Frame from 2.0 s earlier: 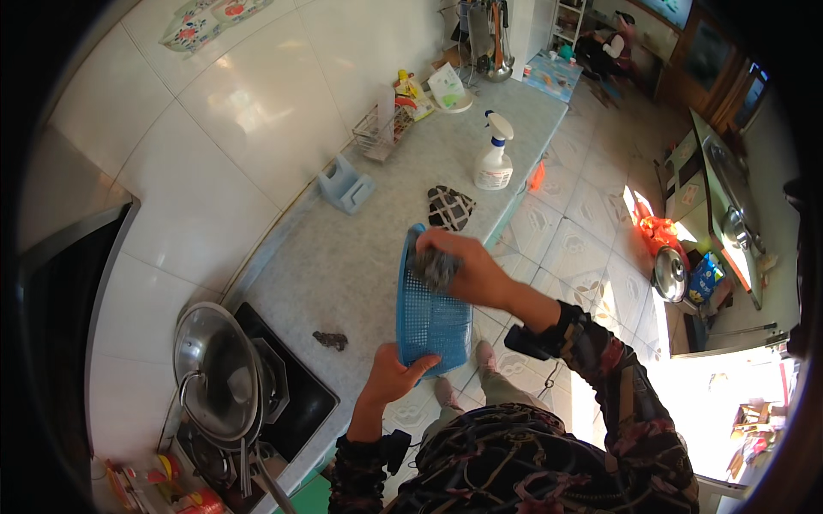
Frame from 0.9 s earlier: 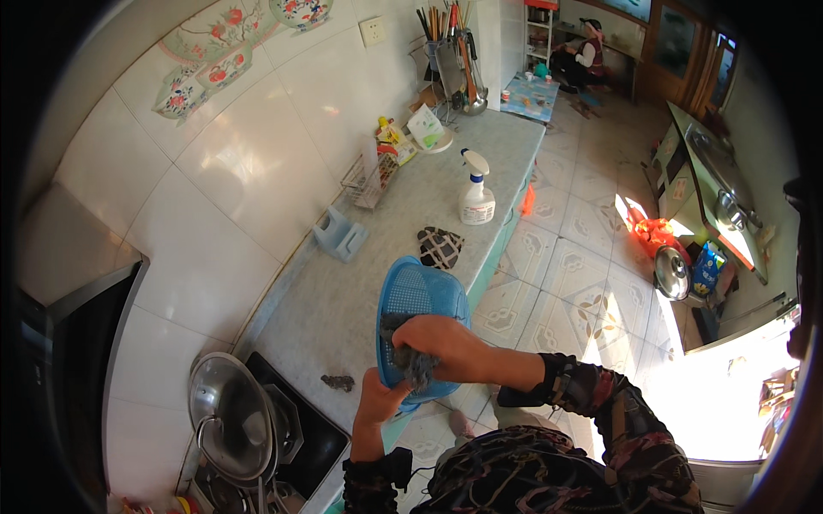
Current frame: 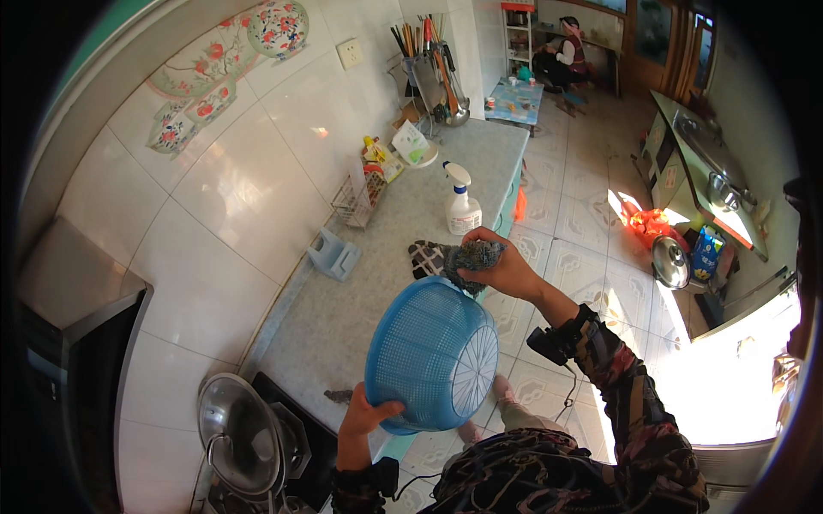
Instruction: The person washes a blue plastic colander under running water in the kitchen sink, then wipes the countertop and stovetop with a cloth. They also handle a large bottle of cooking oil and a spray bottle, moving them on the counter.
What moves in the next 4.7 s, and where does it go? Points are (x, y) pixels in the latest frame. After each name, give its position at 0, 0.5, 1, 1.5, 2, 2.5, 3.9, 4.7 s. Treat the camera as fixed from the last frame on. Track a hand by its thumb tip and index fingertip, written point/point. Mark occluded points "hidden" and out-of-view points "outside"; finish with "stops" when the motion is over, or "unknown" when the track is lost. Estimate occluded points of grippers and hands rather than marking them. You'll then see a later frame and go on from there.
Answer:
blue plastic colander: (431, 356) (434, 359) (428, 356) (424, 356) (407, 365) (385, 320) (378, 344) (349, 371)
gray knitted cleaning cloth: (472, 261) (435, 279) (479, 255) (513, 263) (512, 260) (480, 297) (462, 308) (386, 297)
left hand: (398, 403)/(397, 381) (413, 396)/(413, 378) (397, 389)/(399, 372) (387, 396)/(388, 370) (341, 410)/(345, 382) (342, 360)/(344, 339) (392, 419)/(385, 421) (376, 428)/(362, 419)
right hand: (461, 274)/(465, 247) (431, 301)/(430, 277) (495, 246)/(491, 232) (526, 258)/(517, 241) (493, 280)/(498, 254) (471, 304)/(479, 299) (494, 316)/(492, 304) (429, 297)/(424, 284)

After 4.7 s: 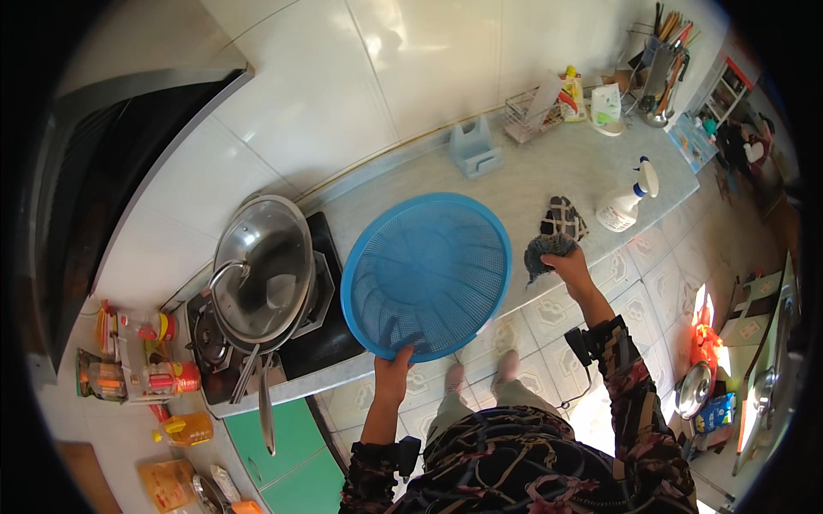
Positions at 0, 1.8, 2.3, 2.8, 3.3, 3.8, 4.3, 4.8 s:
blue plastic colander: (426, 276) outside outside outside outside outside outside outside
gray knitted cleaning cloth: (547, 253) outside hidden hidden hidden hidden hidden hidden
left hand: (409, 346)/(398, 326) outside outside outside outside outside outside outside
right hand: (544, 259)/(547, 243) outside outside outside outside outside outside outside

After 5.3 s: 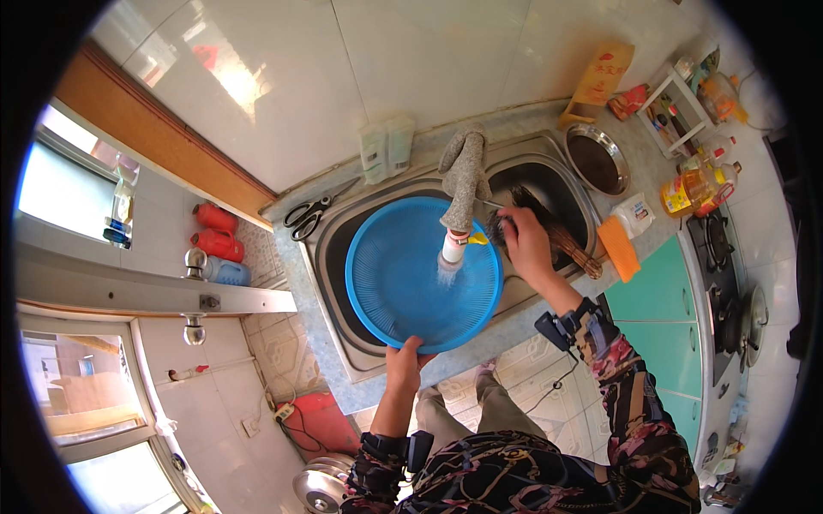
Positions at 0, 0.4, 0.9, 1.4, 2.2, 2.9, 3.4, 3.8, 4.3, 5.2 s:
blue plastic colander: (423, 275) (442, 276) (439, 272) (413, 265) (414, 275) (415, 268) (411, 265) (409, 264) (410, 263) (401, 253)
steel wool scrubber: (499, 229) hidden hidden hidden (442, 286) (437, 274) (443, 284) (436, 277) (427, 310) hidden
left hand: (418, 338)/(415, 325) (426, 341)/(427, 328) (416, 334)/(415, 319) (387, 324)/(381, 308) (390, 334)/(392, 324) (391, 332)/(386, 314) (385, 327)/(376, 310) (379, 328)/(374, 311) (379, 325)/(373, 307) (376, 318)/(369, 303)
right hand: (503, 227)/(503, 215) (457, 266)/(455, 258) (451, 278)/(444, 269) (468, 273)/(460, 266) (500, 195)/(493, 200) (440, 293)/(438, 280) (442, 299)/(434, 285) (439, 282)/(436, 274) (438, 313)/(423, 307) (466, 247)/(461, 231)

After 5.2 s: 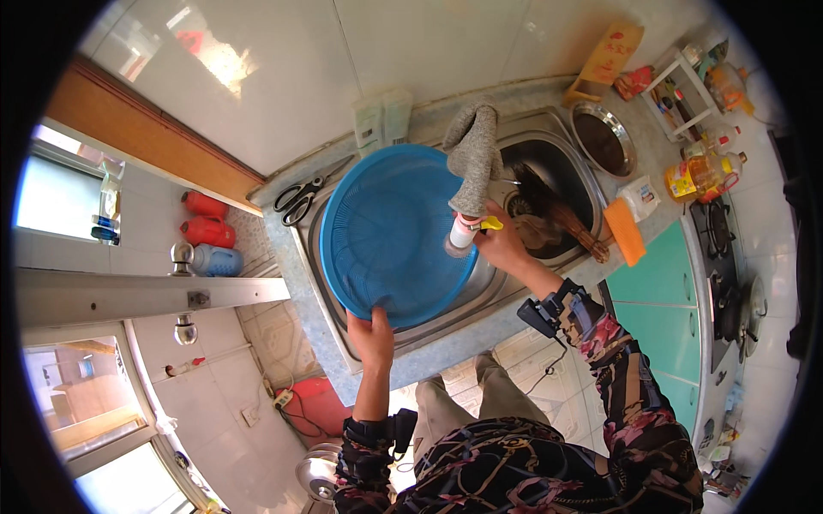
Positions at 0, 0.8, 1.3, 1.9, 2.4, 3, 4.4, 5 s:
blue plastic colander: (400, 235) (428, 239) (412, 241) (401, 240) (411, 239) (419, 241) (418, 255) (391, 252)
steel wool scrubber: hidden (456, 268) (455, 269) (454, 270) (448, 271) (414, 288) hidden (467, 260)
left hand: (376, 306)/(368, 290) (404, 306)/(396, 291) (380, 307)/(373, 289) (377, 301)/(368, 291) (421, 316)/(407, 298) (421, 320)/(411, 305) (397, 323)/(396, 311) (387, 310)/(377, 301)
right hand: (470, 228)/(465, 212) (460, 267)/(449, 264) (478, 249)/(467, 241) (461, 284)/(460, 281) (462, 285)/(444, 274) (426, 287)/(420, 279) (462, 273)/(446, 267) (458, 260)/(458, 250)

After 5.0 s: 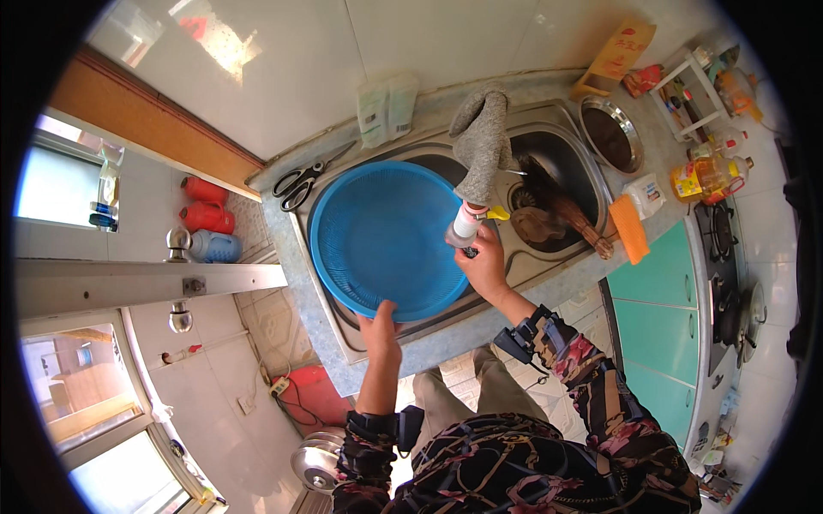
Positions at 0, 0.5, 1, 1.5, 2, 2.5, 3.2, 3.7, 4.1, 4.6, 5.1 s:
blue plastic colander: (391, 240) (411, 219) (405, 227) (409, 227) (406, 228) (392, 232) (401, 227) (415, 240) (410, 238) (424, 235) (394, 237)
steel wool scrubber: (468, 251) (425, 286) (451, 243) (443, 241) (436, 274) (452, 232) (431, 243) (426, 274) (440, 254) (424, 283) (459, 251)
left hand: (385, 299)/(375, 290) (411, 294)/(400, 279) (406, 301)/(393, 286) (405, 303)/(394, 291) (395, 303)/(387, 290) (368, 299)/(359, 286) (418, 306)/(407, 293) (413, 320)/(406, 303) (400, 317)/(397, 306) (409, 311)/(406, 299) (395, 313)/(389, 302)
right hand: (459, 251)/(460, 240) (429, 288)/(421, 274) (448, 257)/(444, 247) (442, 257)/(438, 248) (446, 268)/(436, 261) (453, 235)/(457, 220) (438, 247)/(439, 234) (433, 271)/(435, 264) (441, 265)/(441, 251) (439, 279)/(435, 271) (462, 240)/(452, 236)

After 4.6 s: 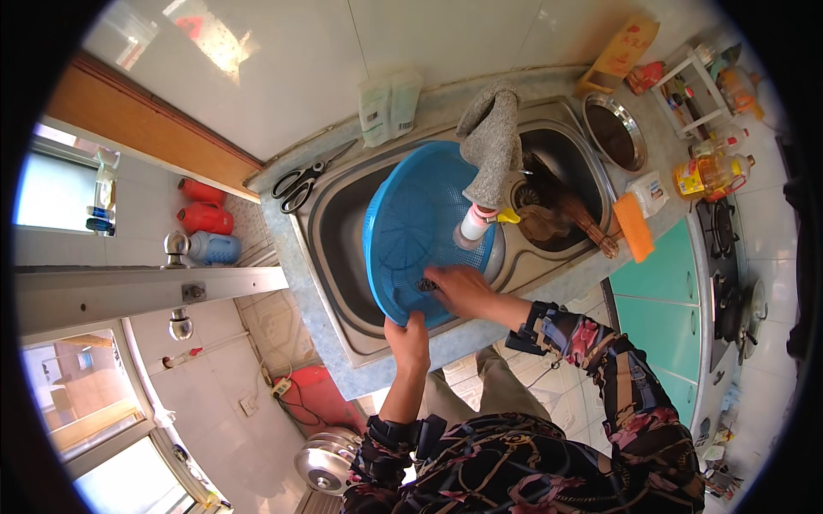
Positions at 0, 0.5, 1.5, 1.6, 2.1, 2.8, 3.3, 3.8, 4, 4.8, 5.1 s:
blue plastic colander: (428, 235) (397, 238) (395, 225) (388, 235) (421, 250) (416, 246) (411, 248) (409, 244) (411, 243) (410, 245) (419, 246)
steel wool scrubber: (428, 284) (464, 252) (471, 249) (458, 266) (443, 275) (423, 286) (451, 251) (467, 249) (459, 237) (445, 267) (445, 276)
left hand: (414, 313)/(411, 301) (399, 315)/(393, 304) (394, 295)/(383, 287) (421, 297)/(405, 284) (427, 323)/(411, 303) (414, 325)/(408, 309) (409, 327)/(398, 309) (408, 323)/(403, 309) (412, 322)/(405, 307) (407, 320)/(401, 307) (403, 317)/(398, 303)
right hand: (443, 280)/(439, 272) (467, 240)/(457, 237) (450, 258)/(453, 252) (445, 266)/(447, 262) (447, 250)/(447, 239) (426, 285)/(420, 273) (457, 251)/(450, 237) (473, 244)/(461, 226) (470, 249)/(466, 238) (460, 269)/(446, 264) (457, 265)/(445, 263)

